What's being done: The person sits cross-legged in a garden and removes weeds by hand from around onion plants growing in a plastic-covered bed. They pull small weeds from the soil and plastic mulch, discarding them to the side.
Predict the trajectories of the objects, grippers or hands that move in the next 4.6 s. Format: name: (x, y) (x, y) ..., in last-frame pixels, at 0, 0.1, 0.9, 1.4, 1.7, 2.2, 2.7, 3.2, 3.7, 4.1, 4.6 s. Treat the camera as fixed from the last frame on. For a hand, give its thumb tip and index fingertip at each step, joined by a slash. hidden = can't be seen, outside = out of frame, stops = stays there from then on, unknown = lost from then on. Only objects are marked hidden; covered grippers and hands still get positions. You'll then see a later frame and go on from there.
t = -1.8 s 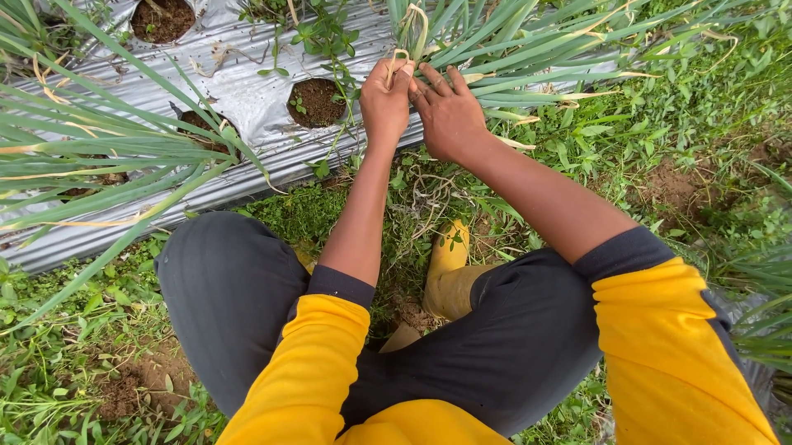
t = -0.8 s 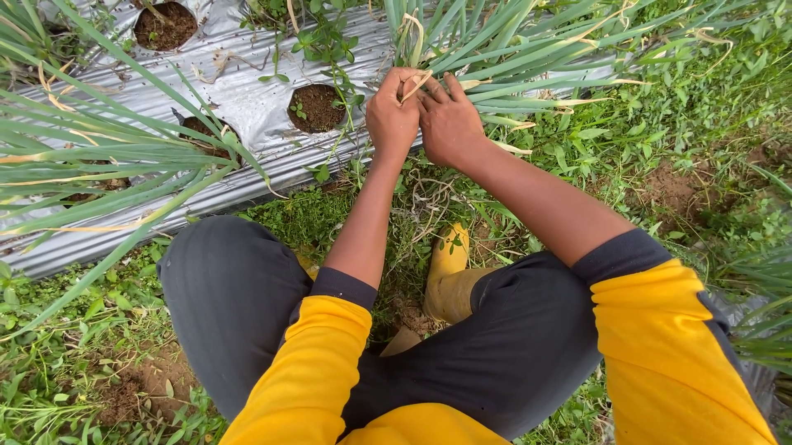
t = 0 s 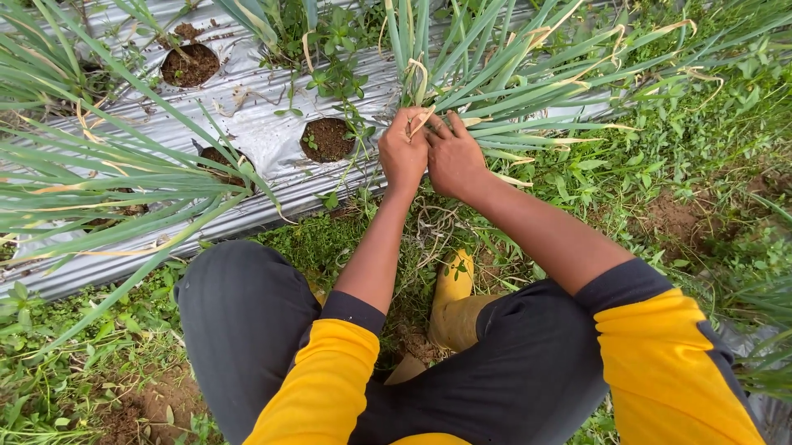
dried tan onion leaf: (420, 121) (416, 120) (425, 128) (423, 134) (422, 138) (423, 135) (421, 138) (421, 138) (427, 138) (425, 146) (426, 147)
left hand: (416, 119)/(424, 114) (414, 117)/(422, 111) (418, 121)/(419, 109) (420, 121)/(425, 114) (422, 123)/(426, 118) (422, 125)/(425, 119) (425, 127)/(428, 126) (419, 128)/(423, 126) (396, 136)/(376, 105) (401, 97)/(392, 80) (401, 96)/(405, 93)
right hand: (433, 162)/(424, 138) (429, 157)/(421, 132) (431, 110)/(427, 113) (423, 125)/(421, 118) (434, 125)/(429, 123) (436, 127)/(434, 128) (436, 128)/(435, 132) (435, 126)/(435, 135) (437, 138)/(441, 145) (450, 140)/(443, 144) (449, 137)/(443, 142)

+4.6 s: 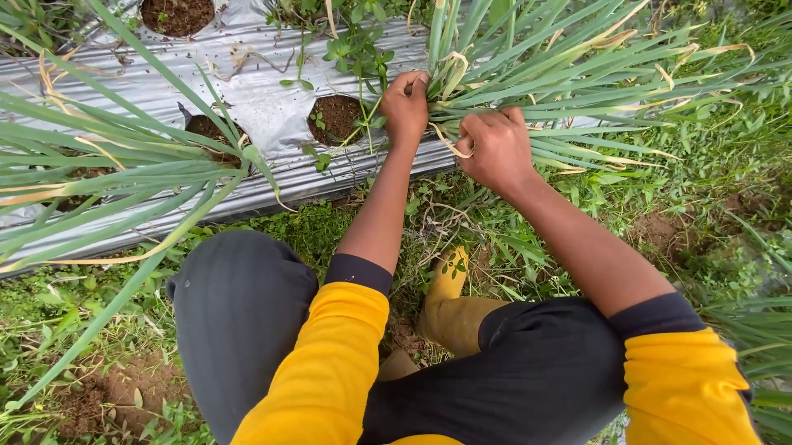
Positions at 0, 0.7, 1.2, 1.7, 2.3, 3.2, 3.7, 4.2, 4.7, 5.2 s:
left hand: (422, 79)/(427, 76) (416, 75)/(419, 72) (405, 78)/(405, 67) (421, 91)/(423, 80) (443, 76)/(445, 69) (422, 75)/(425, 77) (407, 82)/(418, 79) (431, 91)/(435, 95) (429, 93)/(432, 94) (427, 102)/(440, 100)

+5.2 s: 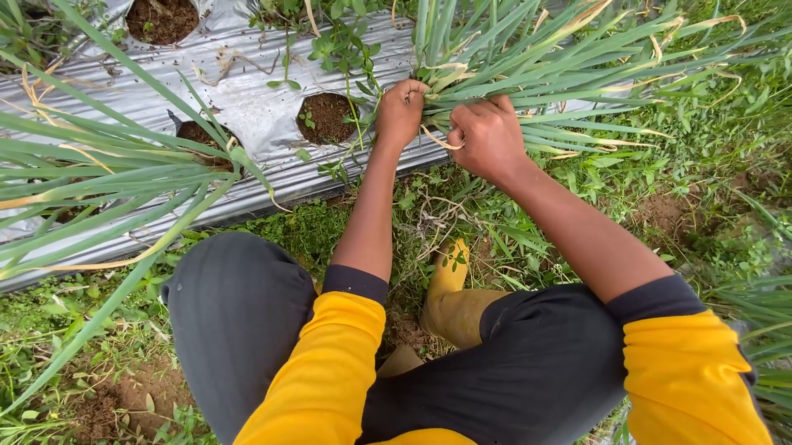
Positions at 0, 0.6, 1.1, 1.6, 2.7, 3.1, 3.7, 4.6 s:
dried tan onion leaf: (439, 141) (434, 140) (435, 139) (435, 140) (446, 152) (446, 152) (449, 159) (437, 211)
left hand: (415, 94)/(428, 91) (415, 65)/(409, 55) (395, 55)/(394, 36) (368, 33)/(373, 11) (411, 115)/(408, 94) (407, 131)/(414, 120) (410, 122)/(400, 104) (408, 127)/(410, 125)
right hand: (467, 129)/(460, 133) (461, 127)/(459, 133) (465, 126)/(459, 136) (465, 127)/(462, 136) (456, 132)/(458, 135) (459, 130)/(460, 134) (465, 139)/(464, 141) (454, 225)/(444, 213)

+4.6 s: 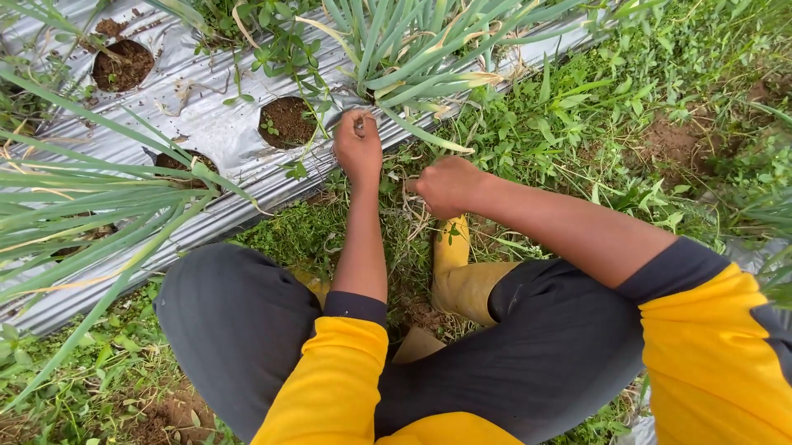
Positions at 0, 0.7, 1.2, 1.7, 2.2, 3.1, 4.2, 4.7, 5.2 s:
dried tan onion leaf: (413, 193) (431, 185) stops
left hand: (367, 119)/(368, 116) (412, 65)/(325, 25) (394, 61)/(310, 32) (388, 70)/(306, 56) (375, 90)/(316, 68) (399, 112)/(335, 77) (396, 148)/(332, 104) (400, 148)/(337, 110) (402, 143)/(336, 104)
right hand: (429, 203)/(419, 193) (434, 124)/(428, 114) (404, 127)/(416, 136) (395, 123)/(389, 102) (409, 118)/(413, 121) (466, 76)/(461, 82) (439, 50)/(453, 65) (447, 53)/(457, 64) (491, 100)/(485, 102)

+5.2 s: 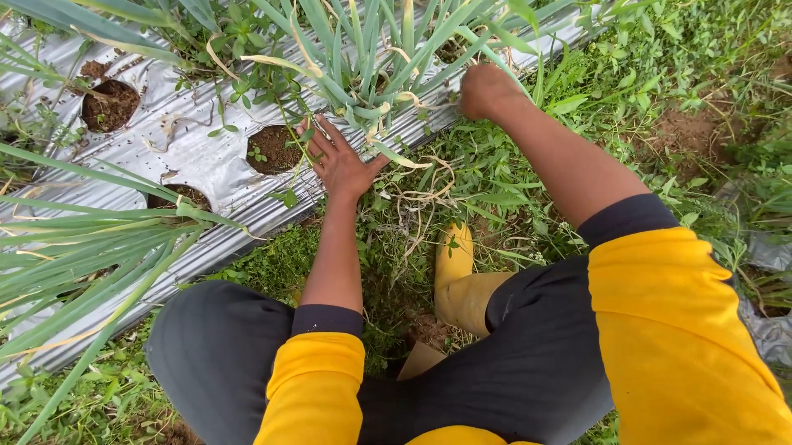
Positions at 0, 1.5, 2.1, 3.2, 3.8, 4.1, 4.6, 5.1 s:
small bunch of weeds and dry leaf scraps: hidden hidden hidden hidden (421, 97) (423, 105) (414, 112) (413, 121)
right hand: (479, 105)/(474, 109) (415, 110)/(424, 119) (417, 107)/(415, 123) (395, 114)/(386, 113) (418, 97)/(422, 116) (411, 104)/(410, 112) (401, 108)/(399, 86) (400, 107)/(380, 110)

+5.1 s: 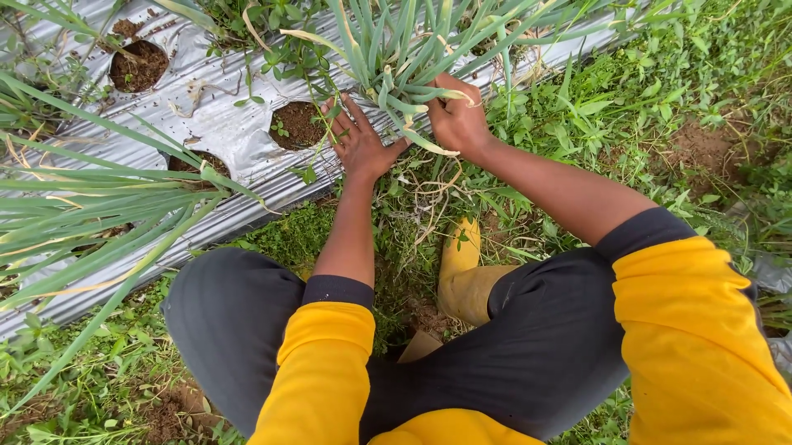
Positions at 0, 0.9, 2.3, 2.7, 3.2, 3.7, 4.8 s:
small bunch of weeds and dry leaf scraps: (443, 104) (484, 67) hidden (444, 54) (445, 58) (453, 59) (447, 63)
right hand: (431, 88)/(411, 89) (469, 66)/(476, 69) (431, 60)/(425, 67) (415, 51)/(424, 66) (418, 59)/(420, 68) (423, 57)/(426, 64) (421, 67)/(425, 75)

